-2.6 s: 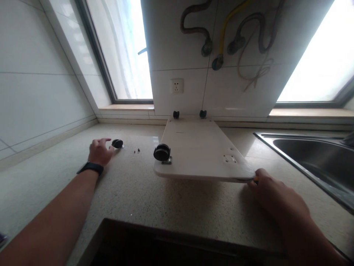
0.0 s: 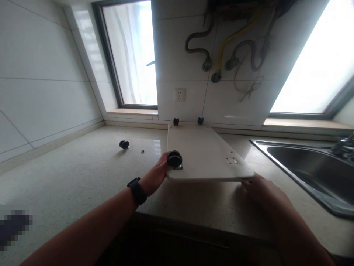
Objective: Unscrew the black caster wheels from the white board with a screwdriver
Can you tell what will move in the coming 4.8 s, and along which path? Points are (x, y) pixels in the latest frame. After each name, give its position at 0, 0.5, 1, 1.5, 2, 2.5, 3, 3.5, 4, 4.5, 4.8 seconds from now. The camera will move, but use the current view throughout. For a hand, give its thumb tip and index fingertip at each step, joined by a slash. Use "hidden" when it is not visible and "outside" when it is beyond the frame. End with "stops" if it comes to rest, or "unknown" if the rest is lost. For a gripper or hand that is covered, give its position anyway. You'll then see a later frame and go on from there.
black caster wheel: (175, 159) (175, 159) (170, 170) (178, 168) stops
orange and black screwdriver: hidden hidden hidden (194, 134) (181, 135) (174, 139) (171, 142) (176, 142) (174, 142) (170, 143) (169, 142)
white board: (202, 154) (202, 162) (191, 161) stops
left hand: (176, 167)/(181, 159) (169, 167)/(169, 156) (172, 180)/(174, 154) (166, 171)/(175, 156) (169, 173)/(171, 164) (168, 172)/(173, 168) (172, 171)/(177, 166) (174, 170)/(178, 164) (174, 170)/(175, 165) (178, 166)/(179, 162) (178, 165)/(177, 162)

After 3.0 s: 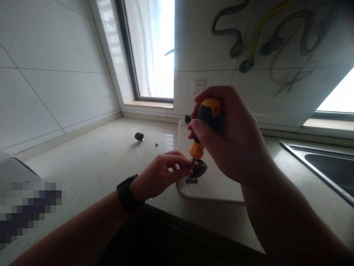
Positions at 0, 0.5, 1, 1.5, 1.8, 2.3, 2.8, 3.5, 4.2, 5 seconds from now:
orange and black screwdriver: (199, 140) (204, 141) (201, 140) (196, 141) (196, 140) (198, 140) (200, 141) (199, 137) (199, 135) (200, 132)
left hand: (192, 172)/(197, 167) (193, 171)/(198, 165) (193, 171)/(194, 165) (199, 168)/(199, 163) (199, 167)/(198, 163) (202, 168)/(195, 162) (198, 167)/(201, 161) stops
right hand: (194, 124)/(196, 105) (186, 126)/(216, 108) (194, 122)/(203, 107) (197, 126)/(191, 103) (191, 130)/(192, 97) (195, 132)/(196, 96) (193, 127)/(195, 103) (197, 125)/(194, 93) (200, 118)/(195, 92) (200, 115)/(191, 98)

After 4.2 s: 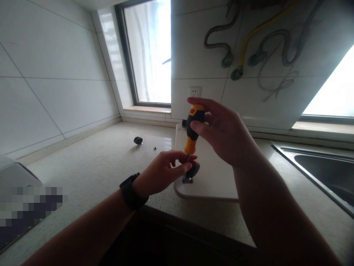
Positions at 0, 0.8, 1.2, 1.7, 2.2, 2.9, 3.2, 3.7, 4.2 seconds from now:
orange and black screwdriver: (191, 139) (191, 137) (186, 142) (184, 143) (187, 143) (186, 140) (195, 136) (213, 126) (220, 122)
small metal screw: hidden hidden hidden hidden hidden hidden hidden (177, 184) (156, 153)
left hand: (193, 165)/(197, 161) (192, 166)/(196, 162) (191, 169)/(187, 162) (193, 169)/(190, 164) (192, 171)/(185, 167) (194, 169)/(183, 164) (188, 164)/(187, 161) (179, 174)/(180, 167) (158, 151)/(159, 150)
right hand: (191, 125)/(187, 103) (191, 123)/(184, 107) (189, 126)/(183, 111) (175, 126)/(185, 119) (170, 125)/(190, 123) (178, 123)/(183, 109) (190, 116)/(196, 104) (215, 99)/(223, 93) (231, 94)/(238, 91)

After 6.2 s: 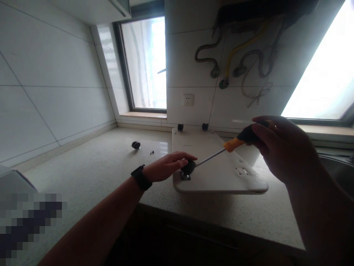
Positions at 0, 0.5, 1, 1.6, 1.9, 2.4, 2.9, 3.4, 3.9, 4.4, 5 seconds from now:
orange and black screwdriver: hidden (221, 143) (208, 143) (206, 145) (205, 145) (203, 144) (197, 144) (196, 145) (197, 144) (197, 143) (193, 143)
left hand: (186, 161)/(196, 159) (186, 165)/(188, 163) (186, 166)/(192, 159) (193, 169)/(198, 164) (196, 170)/(200, 166) (196, 170)/(200, 166) (196, 167)/(198, 166) (196, 167)/(194, 167) (198, 167)/(194, 168) (200, 167)/(189, 168) (197, 164)/(199, 163)

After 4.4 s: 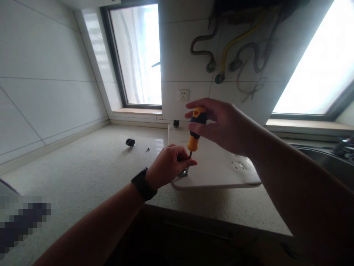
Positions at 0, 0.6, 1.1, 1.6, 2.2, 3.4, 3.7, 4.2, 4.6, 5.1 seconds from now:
left hand: (197, 163)/(186, 164) (194, 160)/(196, 159) (196, 160)/(192, 159) (200, 159)/(189, 159) (195, 159)/(195, 157) (196, 159)/(186, 156) (197, 158)/(188, 155) (197, 160)/(190, 156) (194, 159)/(197, 156) (200, 161)/(188, 160)
right hand: (187, 127)/(185, 107) (189, 126)/(182, 107) (188, 123)/(182, 107) (184, 125)/(201, 110) (187, 125)/(182, 111) (183, 126)/(187, 114) (185, 119)/(193, 112) (185, 121)/(198, 114) (183, 121)/(198, 115) (183, 123)/(191, 112)

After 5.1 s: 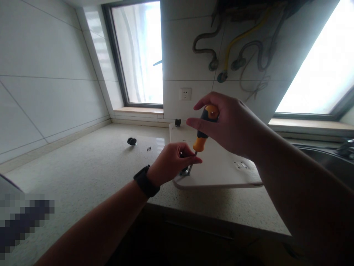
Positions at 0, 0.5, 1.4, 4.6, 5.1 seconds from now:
left hand: (203, 161)/(191, 159) (197, 161)/(199, 159) (203, 163)/(192, 156) (147, 149)/(146, 144) (146, 147)/(145, 144)
right hand: (187, 122)/(195, 110) (199, 121)/(191, 104) (189, 122)/(190, 105) unknown

